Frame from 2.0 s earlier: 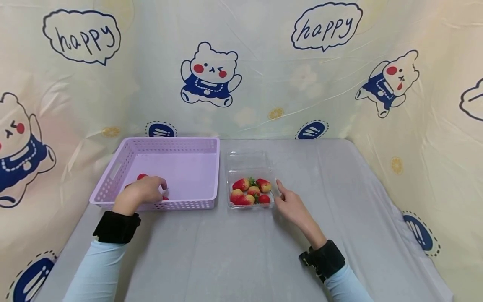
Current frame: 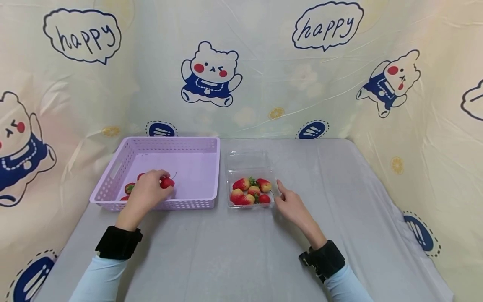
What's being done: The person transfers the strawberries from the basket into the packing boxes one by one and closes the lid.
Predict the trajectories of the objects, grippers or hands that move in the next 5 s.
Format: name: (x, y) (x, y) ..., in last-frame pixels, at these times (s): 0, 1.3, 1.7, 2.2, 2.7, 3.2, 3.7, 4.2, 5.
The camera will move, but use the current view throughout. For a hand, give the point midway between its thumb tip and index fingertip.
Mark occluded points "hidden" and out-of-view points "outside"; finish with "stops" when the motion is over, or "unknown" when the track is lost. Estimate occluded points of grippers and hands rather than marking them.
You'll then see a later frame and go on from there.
red strawberry with thin stem: (167, 183) (189, 179) (198, 179) (209, 182) (222, 185) (229, 187) (237, 190) (242, 189) (246, 189)
left hand: (163, 183) (184, 178) (192, 176) (205, 184) (218, 187) (225, 190) (232, 191) (238, 190) (240, 188)

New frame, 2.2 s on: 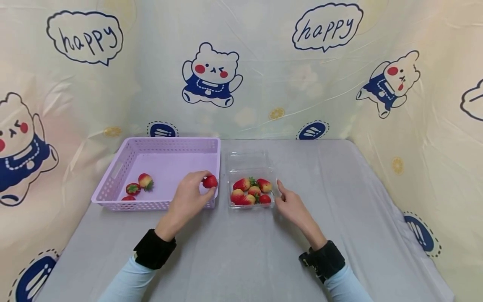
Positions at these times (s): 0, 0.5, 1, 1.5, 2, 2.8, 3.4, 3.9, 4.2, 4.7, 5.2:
red strawberry with thin stem: (210, 182) (223, 185) (230, 187) (237, 190) (243, 189) stops
left hand: (206, 184) (219, 187) (226, 190) (232, 191) (239, 190) (241, 188) (239, 187) (232, 184) (223, 178) (209, 170) (198, 166)

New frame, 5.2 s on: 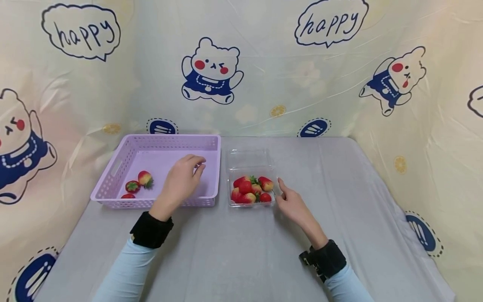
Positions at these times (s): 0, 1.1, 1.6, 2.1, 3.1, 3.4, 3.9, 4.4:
red and yellow leafy strawberry: (145, 179) (145, 179) (145, 179) (149, 182) (157, 183) (159, 181) stops
left hand: (197, 164) (162, 163) (141, 167) (142, 173) (145, 184) (149, 183) (153, 184) (156, 184)

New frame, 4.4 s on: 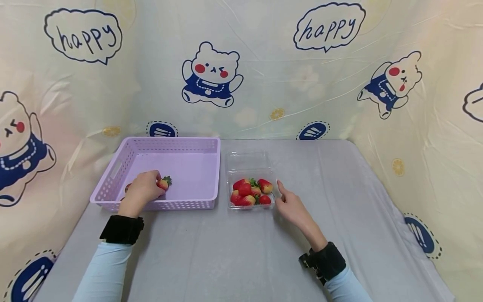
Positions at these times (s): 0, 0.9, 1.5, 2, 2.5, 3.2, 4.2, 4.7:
red and yellow leafy strawberry: (163, 184) (167, 175) (175, 171) (184, 172) (193, 175) (208, 178) (234, 187) (251, 192)
left hand: (156, 187) (161, 175) (167, 171) (177, 173) (187, 175) (202, 179) (227, 189) (245, 195)

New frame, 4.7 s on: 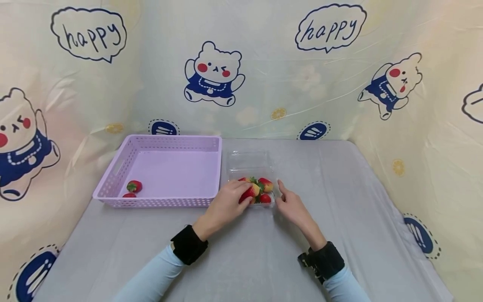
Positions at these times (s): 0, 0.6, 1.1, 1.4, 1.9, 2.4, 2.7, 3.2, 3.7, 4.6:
red and yellow leafy strawberry: (251, 190) (258, 191) (262, 191) (264, 190) (266, 190) (267, 190) (266, 190) (267, 190) (263, 190) (263, 190)
left hand: (246, 194) (252, 193) (254, 192) (255, 192) (257, 192) (257, 190) (255, 190) (256, 193) (251, 186) (230, 173)

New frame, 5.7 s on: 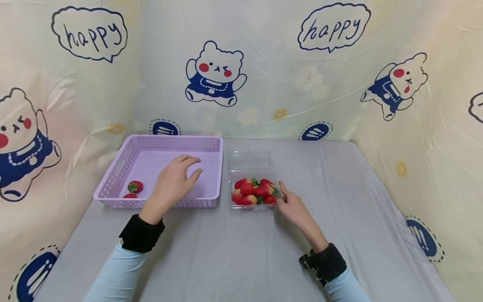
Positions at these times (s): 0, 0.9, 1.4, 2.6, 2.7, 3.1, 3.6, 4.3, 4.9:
red strawberry with green cap: (135, 186) (135, 186) hidden (139, 184) (139, 184) (145, 183) (150, 185) (156, 182) (156, 182)
left hand: (193, 166) (168, 168) (154, 171) (127, 184) (129, 184) (137, 186) (140, 183) (143, 184) (148, 184)

